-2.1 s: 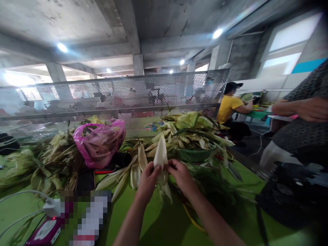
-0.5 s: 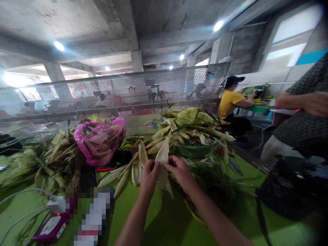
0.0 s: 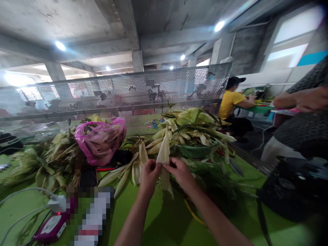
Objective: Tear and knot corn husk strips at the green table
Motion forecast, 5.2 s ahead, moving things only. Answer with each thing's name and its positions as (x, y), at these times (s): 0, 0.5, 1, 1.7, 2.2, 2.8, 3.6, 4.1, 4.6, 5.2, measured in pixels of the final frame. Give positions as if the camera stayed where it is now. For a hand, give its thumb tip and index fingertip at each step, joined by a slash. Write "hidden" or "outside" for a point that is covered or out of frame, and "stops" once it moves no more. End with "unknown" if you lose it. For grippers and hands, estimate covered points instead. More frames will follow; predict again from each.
pale corn husk strips: (163, 154) (163, 155) (133, 152) (159, 156) (120, 153) (155, 153) (157, 155) (163, 152) (111, 151) (142, 154)
narrow corn husk leaf: (170, 185) (170, 185) (170, 185) (170, 185) (170, 185) (158, 176) hidden hidden hidden hidden
left hand: (162, 163)/(160, 166) (166, 164)/(165, 165) (139, 155)/(138, 156) (164, 163)/(167, 160) (126, 152)/(130, 154) (164, 164)/(163, 166) (162, 165)/(161, 168) (165, 164)/(163, 169) (120, 151)/(119, 153) (148, 157)/(154, 159)
right hand: (163, 164)/(163, 164) (166, 166)/(168, 167) (176, 156)/(177, 158) (160, 169)/(160, 163) (165, 175)/(171, 177) (162, 166)/(163, 171) (164, 167)/(164, 170) (166, 168)/(166, 170) (181, 155)/(179, 157) (154, 171)/(151, 170)

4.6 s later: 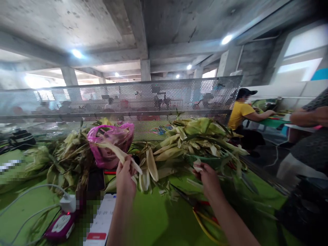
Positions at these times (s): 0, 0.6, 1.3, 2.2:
pale corn husk strips: (122, 156) (152, 161) (153, 168) (151, 164)
left hand: (132, 156)/(129, 158) (158, 164)/(163, 167) (167, 177)/(167, 179) (156, 170)/(160, 165)
right hand: (190, 165)/(189, 167) (164, 179)/(160, 178) (166, 193)/(159, 186) (161, 185)/(162, 193)

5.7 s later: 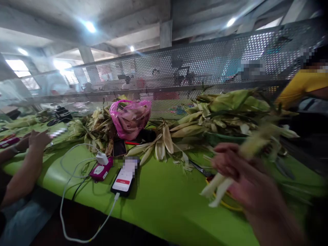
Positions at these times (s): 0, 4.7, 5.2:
pale corn husk strips: (241, 157) (242, 190) (255, 193)
dark red-framed eyeglasses: hidden (202, 170) (226, 196)
right hand: (234, 161)/(225, 158) (228, 173)/(225, 170) unknown

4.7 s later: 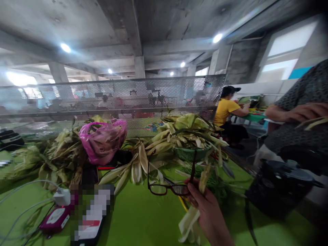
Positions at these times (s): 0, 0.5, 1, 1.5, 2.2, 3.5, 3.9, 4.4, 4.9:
pale corn husk strips: (199, 198) (204, 198) (211, 199) (221, 199) (163, 169) (144, 162) (147, 161) (151, 162) (135, 158)
dark red-framed eyeglasses: (170, 186) (171, 210) hidden hidden hidden hidden hidden hidden hidden

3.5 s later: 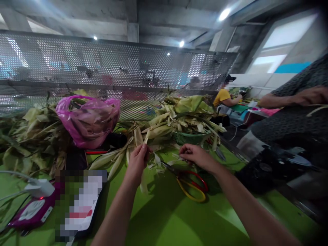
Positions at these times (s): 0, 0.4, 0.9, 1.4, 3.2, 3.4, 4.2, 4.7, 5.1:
pale corn husk strips: (145, 147) (149, 145) (154, 147) (137, 143) hidden (142, 145) (164, 153) (151, 147) (157, 161)
left hand: (149, 143)/(152, 151) (152, 144)/(157, 150) (157, 146)/(157, 155) (140, 132)/(138, 142) unknown
right hand: (180, 155)/(181, 155) (180, 149)/(180, 146) (168, 158)/(165, 153) (198, 156)/(193, 147) (190, 141)/(191, 139) (200, 138)/(206, 132) (167, 153)/(165, 154) (167, 157)/(165, 158) (168, 159)/(166, 160)

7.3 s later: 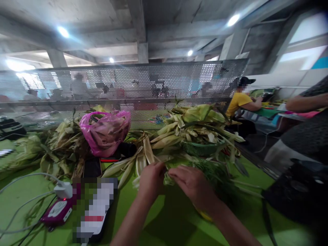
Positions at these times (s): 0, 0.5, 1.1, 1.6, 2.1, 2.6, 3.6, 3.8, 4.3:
pale corn husk strips: (165, 174) (160, 173) (164, 171) (169, 163) (169, 162) (171, 177) (169, 178) (171, 180) (167, 180)
left hand: (165, 171)/(166, 175) (161, 163)/(161, 166) (162, 166)/(164, 169) (164, 165)/(167, 167) (164, 166)/(169, 168) (168, 166)/(168, 171) (168, 175)/(172, 174) (170, 175)/(173, 175) (168, 172)/(165, 169)
right hand: (172, 173)/(168, 176) (168, 175)/(164, 177) (169, 172)/(166, 177) (177, 168)/(178, 174) (171, 164)/(169, 166) (176, 164)/(175, 166) (178, 164)/(171, 164) (176, 170)/(168, 167) (172, 172)/(173, 173)

